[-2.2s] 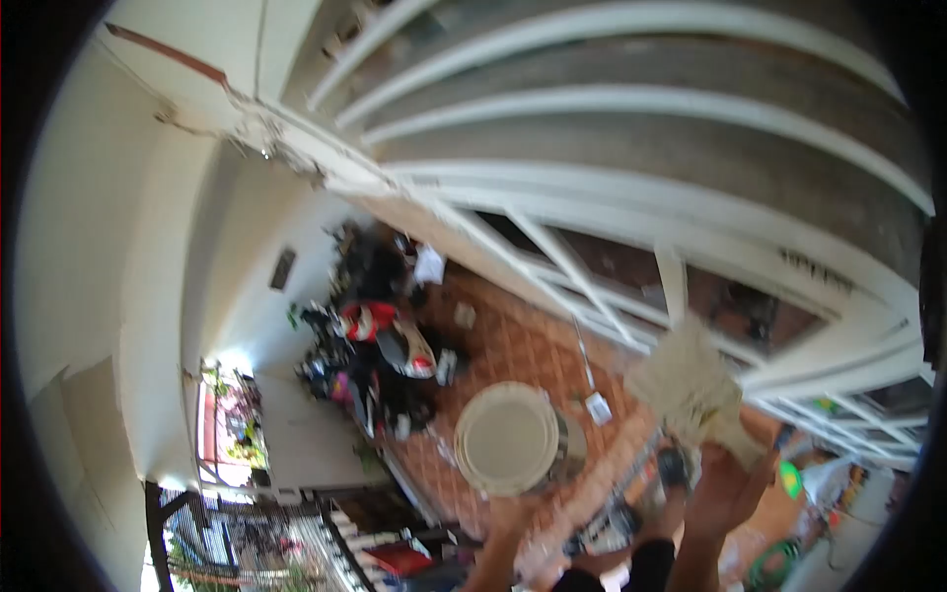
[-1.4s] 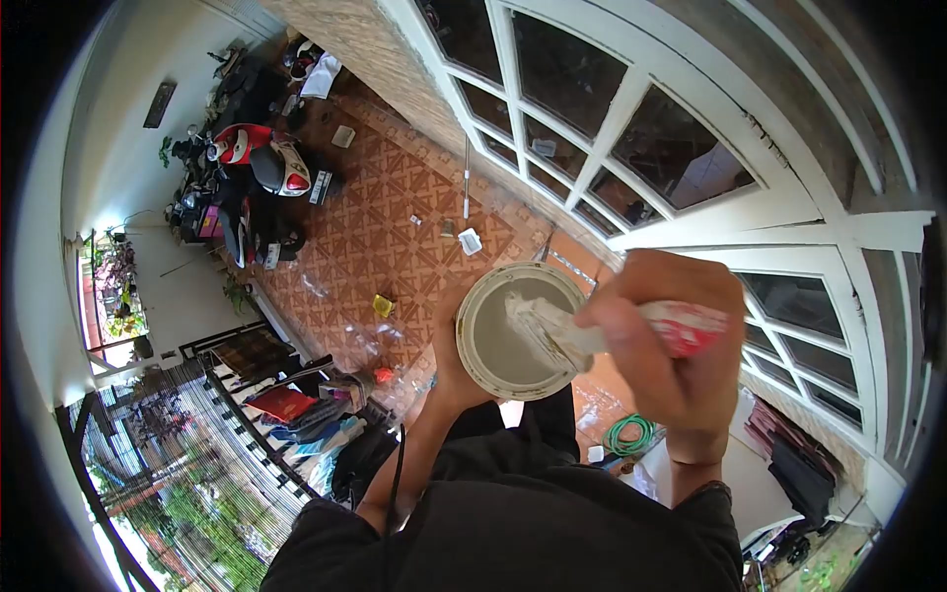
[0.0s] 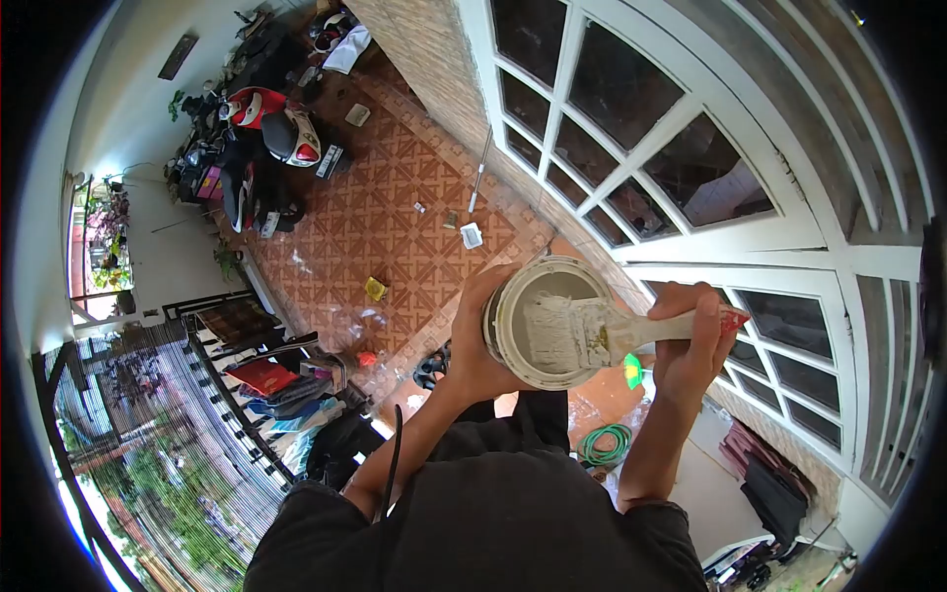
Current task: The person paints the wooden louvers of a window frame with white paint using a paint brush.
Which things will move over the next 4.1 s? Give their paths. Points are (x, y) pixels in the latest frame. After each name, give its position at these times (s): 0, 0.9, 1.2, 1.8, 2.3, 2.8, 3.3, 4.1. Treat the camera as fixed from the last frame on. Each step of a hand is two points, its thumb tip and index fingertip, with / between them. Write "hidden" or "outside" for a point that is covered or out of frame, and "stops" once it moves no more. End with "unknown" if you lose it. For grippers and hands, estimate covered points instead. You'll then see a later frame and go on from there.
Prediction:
open can of white paint: (550, 323) (546, 236) (593, 167) (689, 109) (624, 94) (504, 74) (398, 99) (403, 108)
paint brush with red-tipped handle: (610, 332) (647, 253) (715, 200) (841, 185) (868, 78) hidden hidden hidden
left hand: (559, 370)/(506, 275) (573, 296)/(516, 207) (634, 234)/(584, 157) (718, 174)/(664, 89) (660, 152)/(579, 66) (558, 118)/(459, 68) (450, 120)/(364, 112) (450, 127)/(366, 120)
right hand: (713, 294)/(665, 313) (721, 288)/(689, 274) (764, 267)/(738, 236) (837, 271)/(838, 225) (858, 111)/(859, 91) unknown

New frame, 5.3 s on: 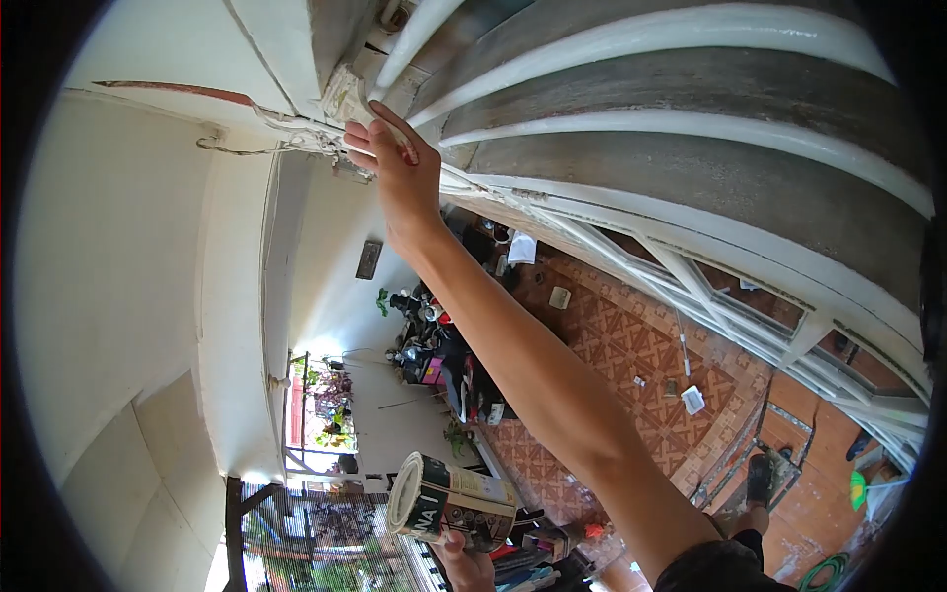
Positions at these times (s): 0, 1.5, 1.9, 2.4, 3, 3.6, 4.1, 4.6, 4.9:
open can of white paint: (451, 503) (455, 501) (460, 506) (457, 505) (439, 515) (458, 535) (495, 562) (528, 570) (544, 574)
paint brush with red-tipped handle: (357, 104) (353, 143) (363, 138) (464, 47) (354, 161) (520, 383) (731, 574) outside outside
left hand: (455, 537)/(448, 504) (453, 528)/(448, 503) (459, 531)/(451, 508) (452, 534)/(450, 506) (433, 542)/(432, 515) (449, 563)/(458, 527) (493, 587)/(488, 552) outside/(517, 560) outside/(535, 568)
right hand: (373, 119)/(371, 104) (369, 164)/(374, 134) (372, 160)/(376, 137) (492, 157)/(496, 48) (360, 197)/(372, 169) (554, 422)/(550, 387) outside/(744, 586) outside outside

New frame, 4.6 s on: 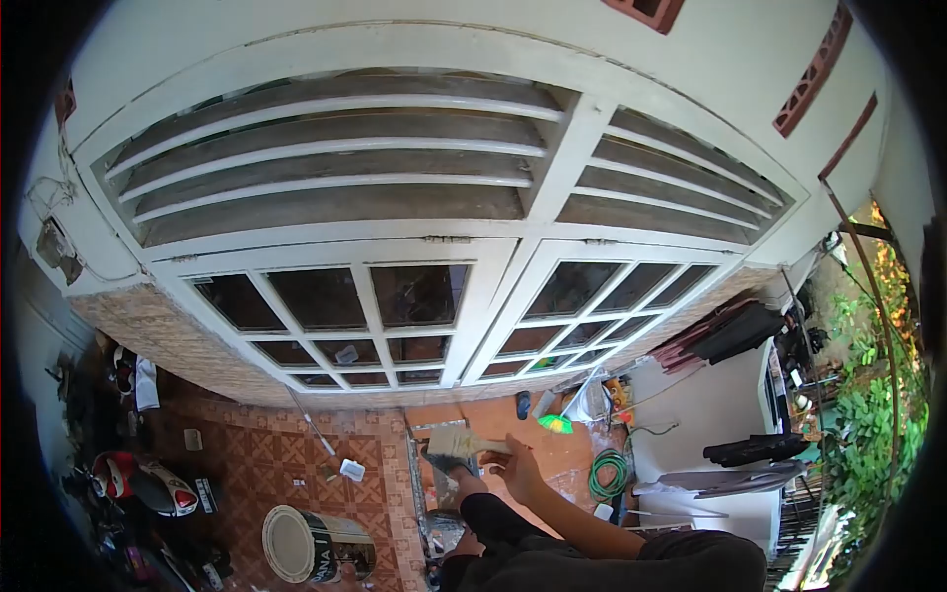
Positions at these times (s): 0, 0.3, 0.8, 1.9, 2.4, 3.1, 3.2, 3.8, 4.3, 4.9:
open can of white paint: (318, 546) (337, 552) (347, 542) (440, 432) hidden hidden hidden (481, 462) (490, 469) (538, 429)
paint brush with red-tipped handle: (463, 444) (480, 469) (501, 441) (574, 352) (596, 364) (604, 391) (604, 393) (616, 429) (659, 404) (652, 395)
left hand: (340, 558)/(306, 553) (364, 566)/(329, 560) (374, 555)/(327, 545) (482, 466)/(405, 435) unknown
right hand: (511, 436)/(491, 445) (525, 458)/(505, 469) (548, 435)/(525, 443) (612, 361)/(593, 359) (635, 374)/(614, 371) (644, 406)/(624, 403) (645, 409)/(624, 405) (660, 445)/(638, 441) (692, 425)/(676, 421) (682, 413)/(666, 408)

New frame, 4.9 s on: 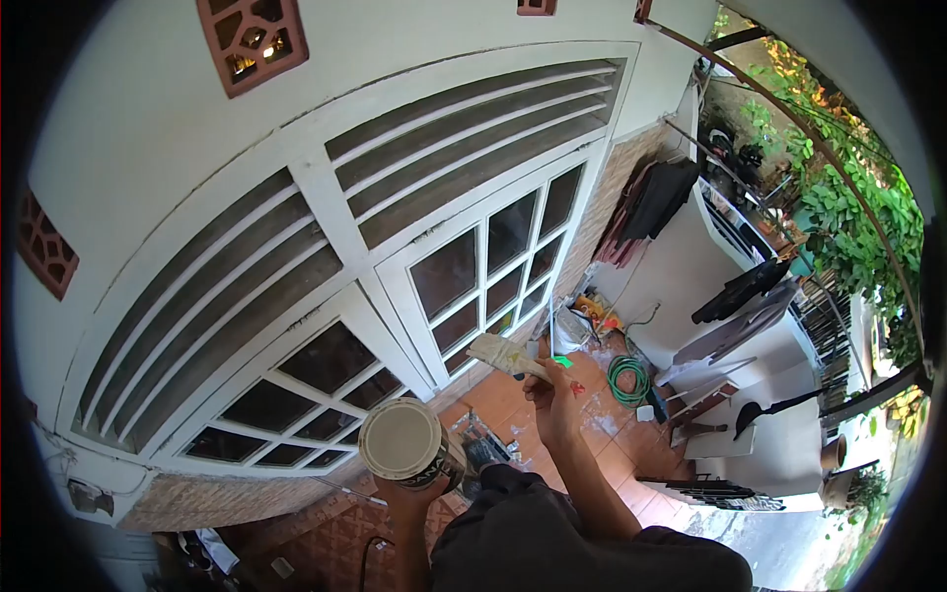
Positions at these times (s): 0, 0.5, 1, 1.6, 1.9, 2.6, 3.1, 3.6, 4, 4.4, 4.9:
open can of white paint: (410, 445) (400, 382) (391, 353) (383, 348) (388, 342) (394, 338) (380, 343) (387, 329) (406, 317) stops
paint brush with red-tipped handle: (515, 360) (548, 243) (567, 112) (548, 122) (552, 124) (509, 137) (534, 132) (553, 123) (592, 106) (568, 116) (574, 113)
left hand: (446, 478)/(395, 439) (434, 411)/(378, 377) (421, 381)/(369, 347) (406, 374)/(355, 348) (411, 365)/(358, 342) (412, 358)/(363, 339) (399, 361)/(355, 343) (409, 349)/(360, 331) (424, 337)/(383, 314) (430, 333)/(387, 315) (425, 333)/(389, 318)
right hand: (555, 360)/(539, 362) (584, 251)/(572, 250) (587, 120)/(580, 119) (576, 130)/(567, 129) (576, 132)/(566, 131) (539, 144)/(525, 145) (552, 143)/(541, 142) (579, 132)/(568, 131) (607, 115)/(601, 112) (592, 124)/(583, 123) (596, 120)/(588, 118)

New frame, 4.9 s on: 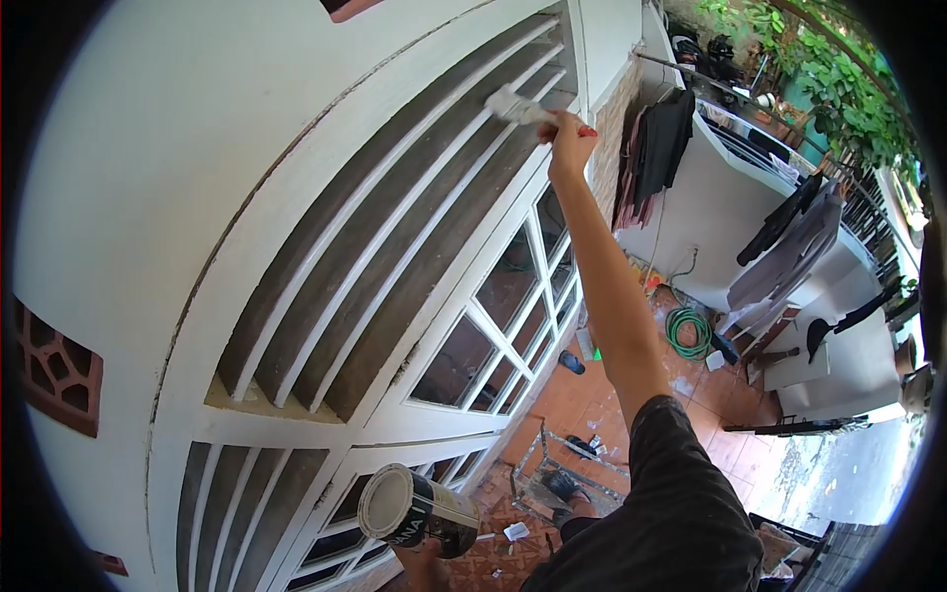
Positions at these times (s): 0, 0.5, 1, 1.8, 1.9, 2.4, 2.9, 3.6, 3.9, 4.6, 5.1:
open can of white paint: (417, 511) (424, 505) (423, 502) (420, 504) (422, 503) (429, 495) (432, 478) (425, 491) (427, 494) (418, 509) (418, 509)
paint brush with red-tipped handle: (527, 112) (521, 111) (513, 141) (572, 79) (566, 79) (563, 78) (561, 84) (563, 78) (518, 88) (464, 134) (422, 228)
left hand: (435, 541)/(397, 504) (443, 537)/(399, 497) (441, 531)/(398, 494) (439, 534)/(398, 498) (440, 532)/(398, 495) (451, 525)/(406, 489) (456, 513)/(412, 474) (444, 519)/(404, 488) (450, 528)/(404, 488) (436, 545)/(397, 499) (433, 548)/(399, 500)
right hand: (564, 111)/(551, 111) (563, 103)/(548, 109) (551, 123)/(537, 129) (594, 78)/(581, 80) (585, 75)/(573, 78) (590, 76)/(579, 76) (590, 85)/(577, 85) (585, 76)/(574, 76) (551, 88)/(535, 88) (510, 137)/(490, 137) (467, 207)/(447, 220)

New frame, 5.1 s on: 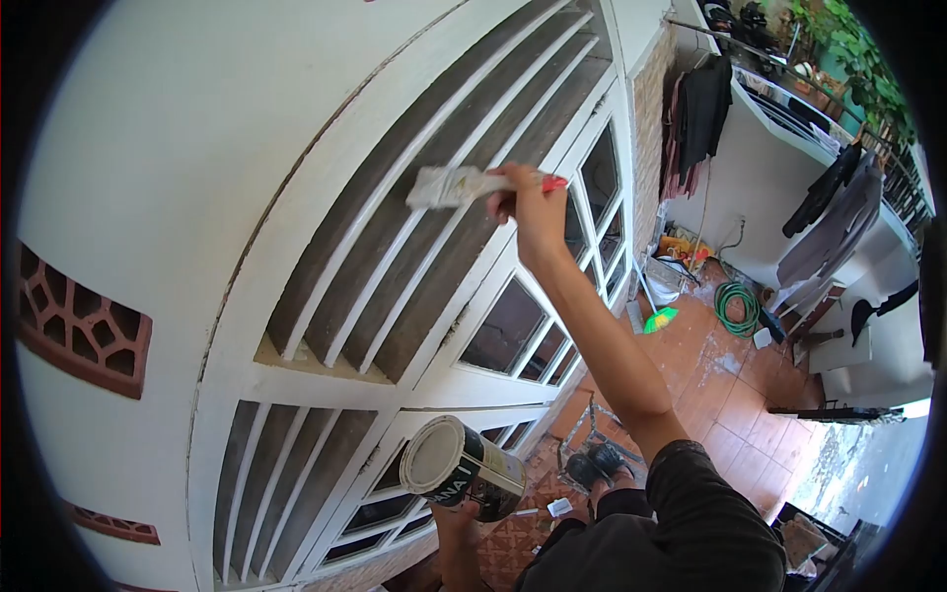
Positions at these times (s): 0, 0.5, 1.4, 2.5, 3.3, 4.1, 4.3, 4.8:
open can of white paint: (462, 468) (437, 480) (425, 483) (426, 492) (501, 506) (498, 464) (500, 448) (551, 446)
paint brush with red-tipped handle: (468, 185) (510, 95) (376, 269) (572, 390) (657, 417) (698, 421) (701, 422) (733, 438)
left hand: (473, 506)/(443, 460) (447, 515)/(420, 471) (439, 519)/(411, 472) (469, 527)/(414, 478) (540, 543)/(476, 486) (526, 494)/(491, 454) (529, 481)/(494, 439) (578, 477)/(538, 431)
right hand: (510, 164)/(491, 177) (561, 94)/(538, 95) (408, 256)/(397, 265) (620, 386)/(597, 386) (705, 417)/(678, 415) (739, 437)/(718, 430) (739, 437)/(718, 429) (768, 452)/(747, 445)

